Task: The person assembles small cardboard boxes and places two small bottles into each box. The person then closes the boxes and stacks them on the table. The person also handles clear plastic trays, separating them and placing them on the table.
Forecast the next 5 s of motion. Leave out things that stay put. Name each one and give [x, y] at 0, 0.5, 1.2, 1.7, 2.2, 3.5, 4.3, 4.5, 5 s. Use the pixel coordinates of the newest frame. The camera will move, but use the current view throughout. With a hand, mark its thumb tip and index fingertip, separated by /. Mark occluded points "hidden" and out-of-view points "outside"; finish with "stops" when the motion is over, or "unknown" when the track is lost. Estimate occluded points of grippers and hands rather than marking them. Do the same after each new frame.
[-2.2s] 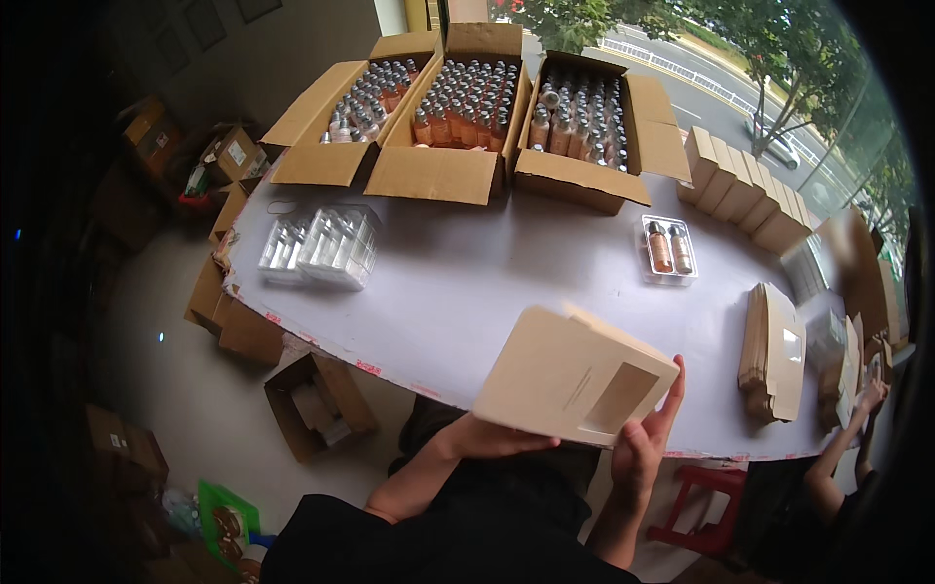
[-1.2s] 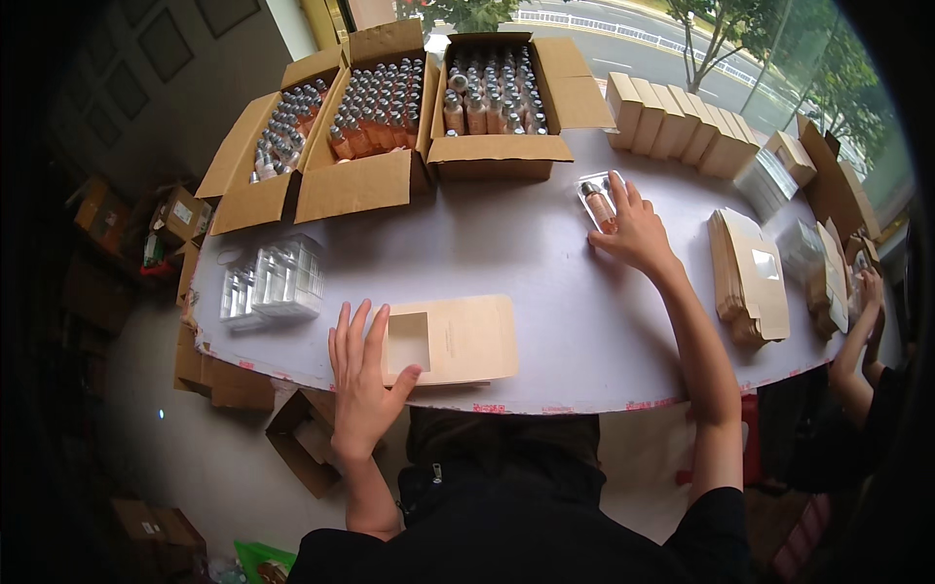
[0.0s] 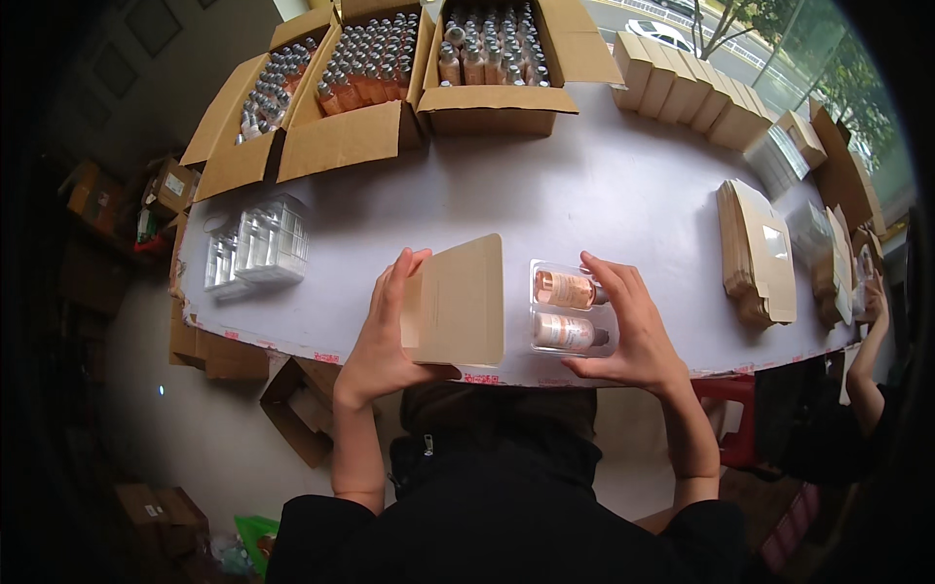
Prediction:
beige window box: [446, 307] [502, 328] [521, 322] [557, 297] [553, 356] [551, 348] [562, 336] [561, 338] [663, 80]
clear tray with two bottles: [568, 308] hidden hidden [536, 328] [554, 353] hidden [559, 354] [558, 353] hidden
left hand: [459, 374]/[408, 248] [501, 376]/[510, 278] [510, 368]/[505, 265] [535, 359]/[479, 269] [538, 382]/[531, 311] [515, 319]/[530, 311] [552, 290]/[530, 267] [535, 296]/[511, 254] [390, 305]/[392, 290]
right hand: [570, 355]/[583, 256] [545, 379]/[565, 271] [560, 374]/[589, 286] [574, 319]/[627, 255] [600, 358]/[577, 341] [585, 325]/[584, 307] [581, 305]/[582, 284] [592, 304]/[591, 289] [682, 62]/[693, 44]

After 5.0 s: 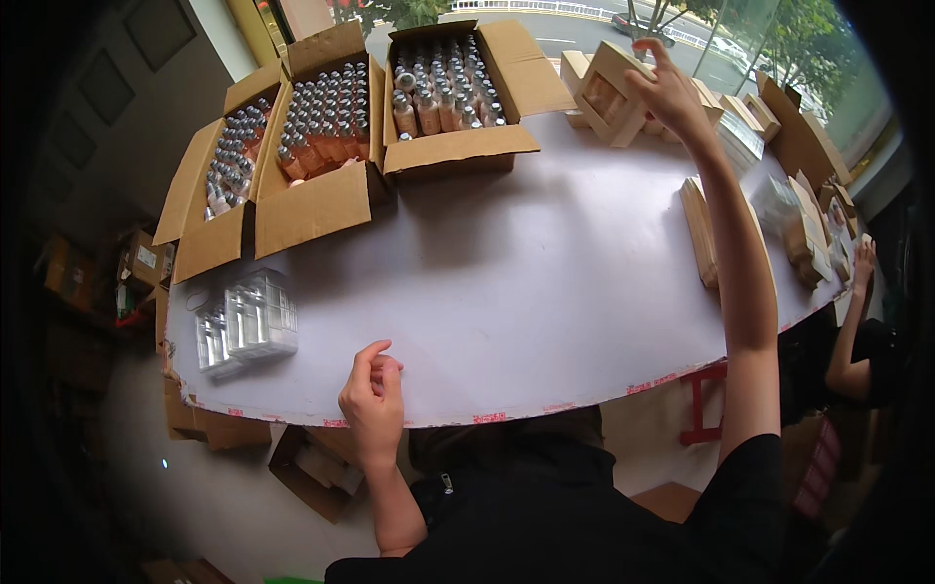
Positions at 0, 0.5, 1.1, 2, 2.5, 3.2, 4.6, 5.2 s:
beige window box: [614, 95] [571, 80] [695, 146] [742, 60] [589, 75] [597, 68] [580, 53] [580, 53]
row of closed beige boxes: [687, 111] [687, 111] [687, 111] [687, 111] [687, 111] [654, 95] [601, 95] [598, 97]
left hand: [386, 364]/[385, 349] [394, 372]/[396, 360] [570, 55]/[560, 27] [554, 85]/[562, 71] [524, 64]/[501, 35] [585, 117]/[576, 64] [591, 114]/[605, 67] [631, 113]/[623, 69]
right hand: [630, 74]/[638, 53] [568, 73]/[580, 72] [653, 183]/[675, 180] [687, 107]/[707, 119] [555, 83]/[571, 75] [683, 90]/[710, 93] [642, 93]/[656, 75] [645, 111]/[656, 77]

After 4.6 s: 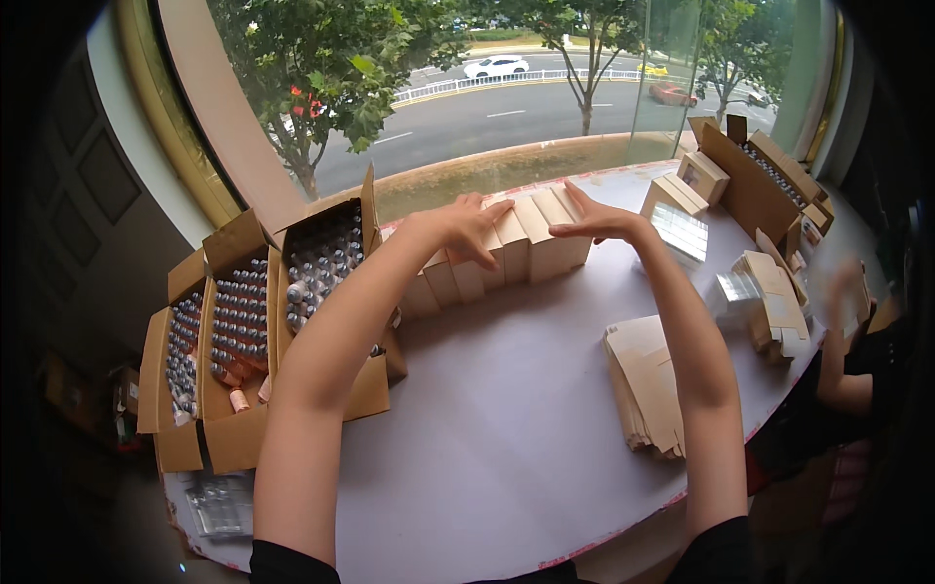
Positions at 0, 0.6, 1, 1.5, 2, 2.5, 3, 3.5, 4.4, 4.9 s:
stack of clear plastic trays: [234, 507] [234, 507] [234, 507] [234, 507] [234, 507] [234, 507] [235, 505] [409, 540] [432, 550] [438, 558]
left hand: [494, 274]/[508, 202] [544, 253]/[530, 196] [481, 290]/[530, 221] [512, 290]/[530, 239] unknown
right hand: [549, 229]/[571, 187] [558, 244]/[572, 189] [559, 250]/[567, 190] [597, 280]/[614, 227] [651, 399]/[695, 331] [660, 383]/[690, 319] [578, 467]/[571, 437] [449, 579]/[428, 551] outside/[445, 549] outside/[470, 555]

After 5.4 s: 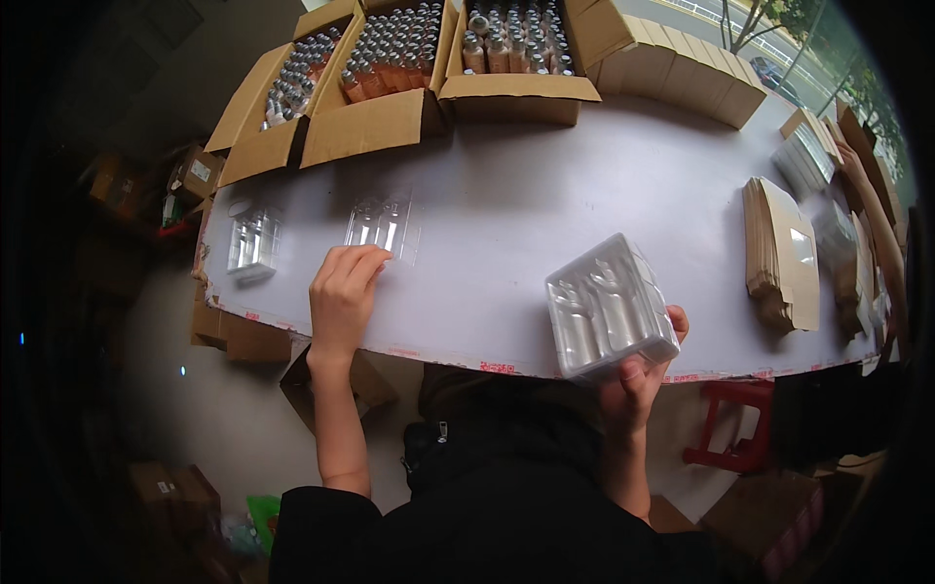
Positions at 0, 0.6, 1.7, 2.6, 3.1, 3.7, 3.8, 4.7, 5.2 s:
stack of clear plastic trays: [609, 310] [604, 310] [503, 321] [595, 333] [592, 324] [549, 332] [542, 327] [507, 339] [432, 331]
clear plastic tray: [380, 229] [374, 227] [350, 245] [391, 312] [375, 309] [366, 246] stops
left hand: [378, 268]/[383, 258] [385, 258]/[386, 243] [484, 414]/[458, 328] [414, 362]/[420, 340] [394, 356]/[380, 308] [395, 327]/[405, 311] [465, 373]/[463, 350] [509, 400]/[447, 289] [392, 362]/[366, 276]
right hand: [629, 366]/[665, 303] [628, 365]/[658, 301] [478, 417]/[490, 343] [631, 355]/[604, 310] [630, 353]/[601, 305] [563, 363]/[558, 307] [529, 376]/[539, 318] [513, 382]/[508, 354] [568, 294]/[561, 295]

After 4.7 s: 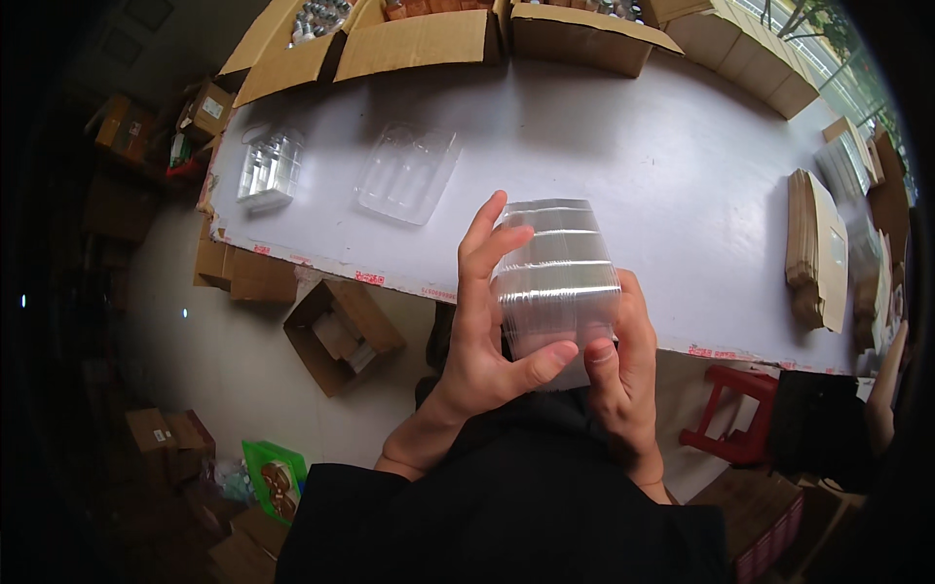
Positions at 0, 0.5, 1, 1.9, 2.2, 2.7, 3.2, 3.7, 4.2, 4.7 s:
stack of clear plastic trays: [555, 289] [463, 273] [409, 269] [462, 276] [447, 272] [493, 273] [497, 276] [533, 283] [555, 293] [554, 294]
clear plastic tray: hidden [648, 239] [517, 147] stops
clear plastic tray: hidden hidden hidden hidden [677, 163] [613, 169] stops
clear plastic tray: hidden hidden hidden hidden hidden hidden [648, 260] [695, 194] stops
left hand: [575, 357]/[517, 221] [443, 304]/[410, 200] [331, 278]/[369, 211] [468, 306]/[418, 209] [432, 289]/[400, 203] [495, 285]/[451, 196] [476, 282]/[447, 195] [526, 293]/[492, 202] [551, 309]/[513, 205] [556, 310]/[520, 209]
right hand: [581, 337]/[573, 304] [650, 244]/[635, 245] [497, 167]/[518, 149] [518, 324]/[526, 308] [652, 186]/[663, 191] [539, 313]/[556, 293] [660, 272]/[664, 274] [640, 254]/[663, 221] [597, 347]/[608, 330] [588, 338]/[594, 331]

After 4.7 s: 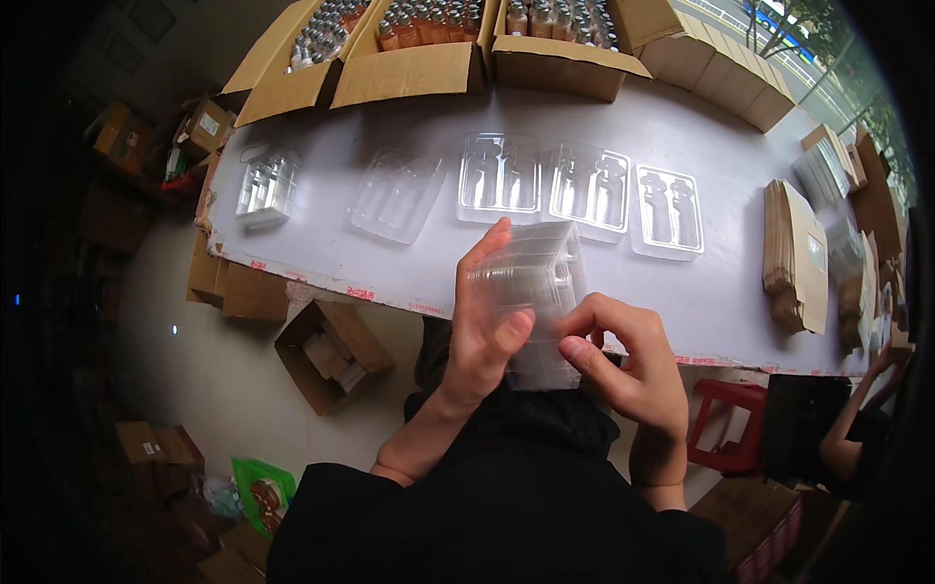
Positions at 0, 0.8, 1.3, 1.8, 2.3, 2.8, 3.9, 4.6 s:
stack of clear plastic trays: [529, 304] [501, 292] [521, 293] [273, 287] [249, 317] [287, 292] [313, 284] [359, 282]
clear plastic tray: [397, 194] [397, 194] [397, 194] [397, 194] [397, 194] [390, 142] [392, 122] [392, 122]
clear plastic tray: [668, 210] [668, 210] [668, 210] [668, 210] [668, 210] [668, 210] [664, 209] [632, 140]
clear plastic tray: hidden [754, 220] [726, 224] stops
clear plastic tray: hidden hidden hidden [482, 285] [371, 237] [381, 209] stops
left hand: [530, 317]/[499, 228] [447, 285]/[461, 221] [511, 323]/[484, 233] [222, 315]/[237, 268] [206, 337]/[225, 285] [236, 302]/[264, 255] [251, 300]/[286, 235] [283, 282]/[317, 230]
right hand: [561, 344]/[568, 338] [742, 228]/[750, 242] [547, 367]/[565, 349] [476, 343]/[468, 288] [330, 263]/[330, 253] [400, 204]/[392, 167] [617, 273]/[624, 210] [599, 214]/[604, 152]

